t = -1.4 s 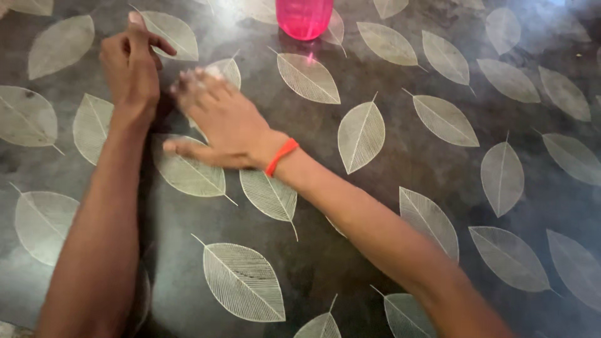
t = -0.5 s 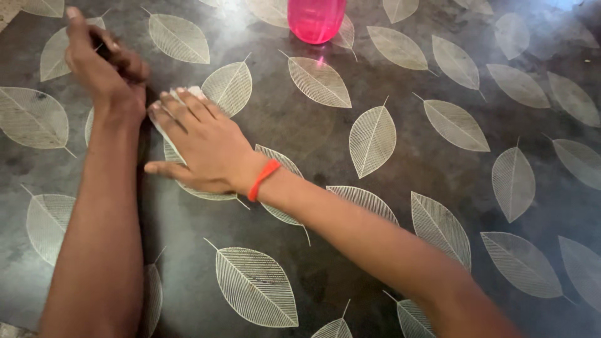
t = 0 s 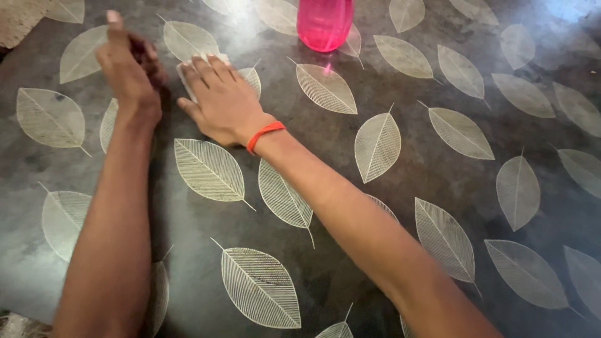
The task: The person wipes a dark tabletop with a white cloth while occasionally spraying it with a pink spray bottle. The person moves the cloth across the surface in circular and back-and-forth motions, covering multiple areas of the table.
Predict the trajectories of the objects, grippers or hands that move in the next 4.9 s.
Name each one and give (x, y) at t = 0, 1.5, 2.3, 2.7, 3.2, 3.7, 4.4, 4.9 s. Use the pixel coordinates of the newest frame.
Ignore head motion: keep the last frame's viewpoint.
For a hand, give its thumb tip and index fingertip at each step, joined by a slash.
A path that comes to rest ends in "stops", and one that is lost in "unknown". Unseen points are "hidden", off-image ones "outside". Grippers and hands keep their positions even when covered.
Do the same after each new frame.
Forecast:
white cloth: (203, 73) (380, 61) (469, 72) (393, 47) (342, 57) (314, 74) (279, 113) (272, 131)
left hand: (104, 16)/(139, 56) (142, 18)/(157, 62) (165, 15)/(174, 53) (169, 20)/(176, 54) stops
right hand: (184, 102)/(185, 63) (357, 76)/(372, 48) (448, 81)/(459, 60) (371, 59)/(382, 36) (323, 75)/(331, 43) (316, 91)/(306, 69) (279, 136)/(267, 118) (278, 146)/(265, 134)

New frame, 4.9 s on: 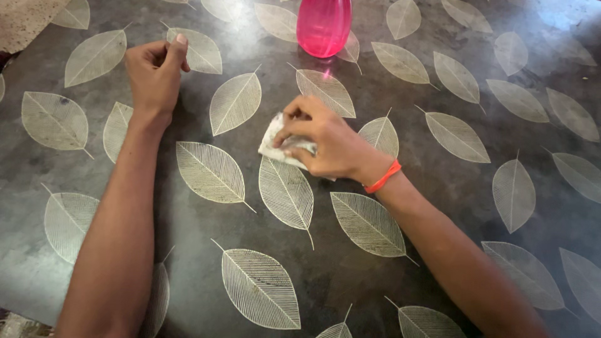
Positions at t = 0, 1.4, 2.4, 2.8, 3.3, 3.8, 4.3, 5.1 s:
white cloth: (285, 142) (271, 166) (245, 211) (245, 213) (244, 203) (200, 224) (205, 169) (206, 156)
right hand: (290, 156)/(278, 145) (266, 188)/(288, 191) (249, 241)/(278, 233) (248, 239)/(275, 231) (245, 225)/(270, 221) (199, 256)/(225, 246) (196, 186)/(219, 188) (204, 186)/(215, 173)

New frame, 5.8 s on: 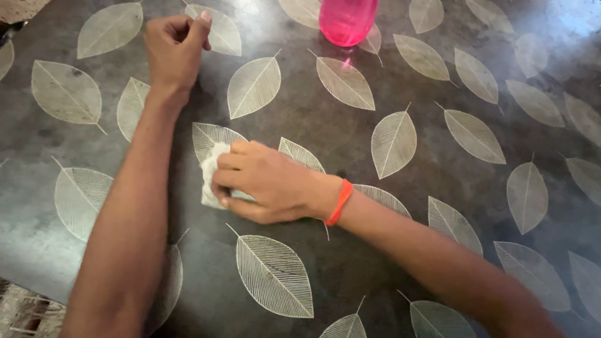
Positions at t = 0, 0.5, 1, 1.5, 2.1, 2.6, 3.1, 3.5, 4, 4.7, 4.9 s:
white cloth: (218, 176) (224, 175) (214, 175) (205, 171) (206, 178) (193, 141) (235, 97) (292, 115) (190, 85) (173, 132) (178, 147)
left hand: (206, 14)/(204, 47) (205, 13)/(204, 46) (205, 15)/(205, 47) (205, 14)/(204, 50) (203, 13)/(204, 46) (183, 5)/(187, 40) (130, 1)/(140, 37) (133, 0)/(144, 38) (139, 4)/(148, 37) stops
right hand: (226, 204)/(225, 195) (238, 220)/(226, 200) (213, 236)/(221, 196) (204, 237)/(203, 186) (207, 242)/(222, 204) (193, 190)/(185, 148) (185, 141)/(231, 121) (215, 144)/(262, 143) (191, 124)/(183, 95) (207, 155)/(171, 154) (210, 172)/(179, 170)

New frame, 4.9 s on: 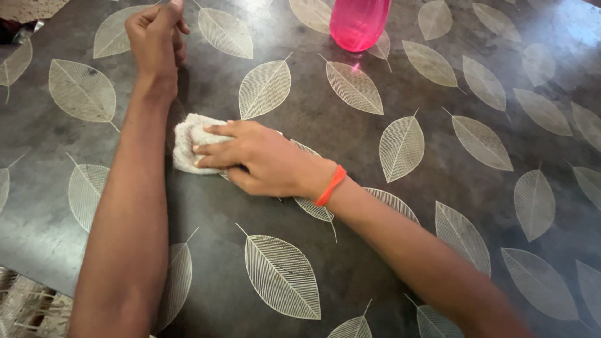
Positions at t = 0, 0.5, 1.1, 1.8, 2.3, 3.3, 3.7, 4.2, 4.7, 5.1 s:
white cloth: (200, 144) (238, 190) (242, 181) (267, 136) (391, 82) (350, 92) (308, 58) (243, 78) (271, 169) (369, 150)
left hand: (173, 1)/(177, 34) outside/(180, 32) (180, 2)/(182, 34) (178, 2)/(179, 33) (182, 5)/(185, 39) (196, 14)/(197, 43) (199, 17)/(199, 46) (200, 15)/(200, 43) (201, 11)/(200, 38) (203, 11)/(203, 37)
right hand: (229, 170)/(200, 165) (257, 224)/(250, 211) (259, 223)/(235, 197) (291, 166)/(258, 148) (379, 99)/(377, 75) (326, 123)/(340, 79) (267, 77)/(301, 41) (210, 116)/(229, 65) (279, 201)/(263, 190) (371, 171)/(361, 140)

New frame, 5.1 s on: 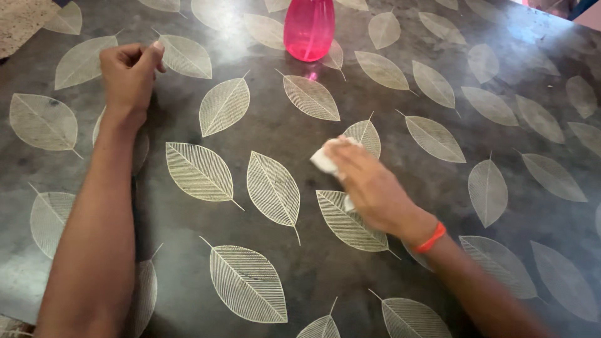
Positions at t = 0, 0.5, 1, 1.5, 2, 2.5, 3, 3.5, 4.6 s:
white cloth: (336, 160) (376, 155) (384, 149) (283, 241) (276, 176) (400, 183) (409, 151) (369, 236) (339, 251)
left hand: (158, 46)/(161, 70) (168, 46)/(167, 68) (175, 51)/(169, 62) (180, 58)/(169, 63) (181, 64)/(170, 66) (182, 62)/(171, 65) (179, 65)/(171, 66) (176, 64)/(171, 67) (177, 50)/(177, 52)
right hand: (341, 179)/(327, 150) (376, 166)/(368, 138) (364, 172)/(383, 131) (264, 307)/(263, 228) (267, 197)/(259, 157) (396, 197)/(393, 161) (395, 160)/(404, 128) (349, 280)/(356, 221) (337, 286)/(327, 249)

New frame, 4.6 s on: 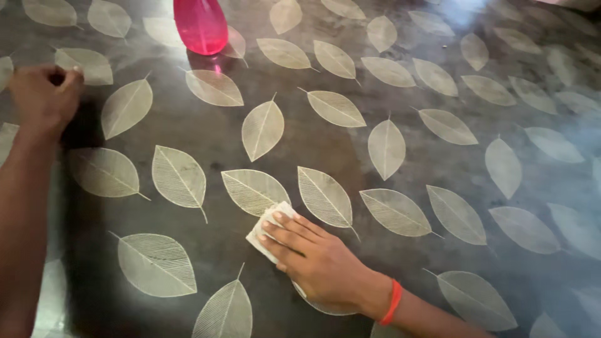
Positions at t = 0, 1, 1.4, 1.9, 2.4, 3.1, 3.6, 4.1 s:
white cloth: (276, 235) (373, 172) (365, 167) (356, 153) (349, 133) (364, 119) (391, 179) (312, 254)
left hand: (71, 80)/(74, 81) (307, 160)/(291, 168) (307, 163)/(289, 172) (308, 166)/(289, 173) (307, 165)/(289, 172) (308, 167)/(290, 175) (305, 163)/(288, 171) (304, 160)/(285, 168)
right hand: (282, 267)/(263, 237) (359, 192)/(364, 164) (361, 181)/(362, 155) (350, 163)/(348, 137) (342, 145)/(339, 119) (352, 125)/(352, 102) (391, 198)/(375, 172) (342, 279)/(308, 275)

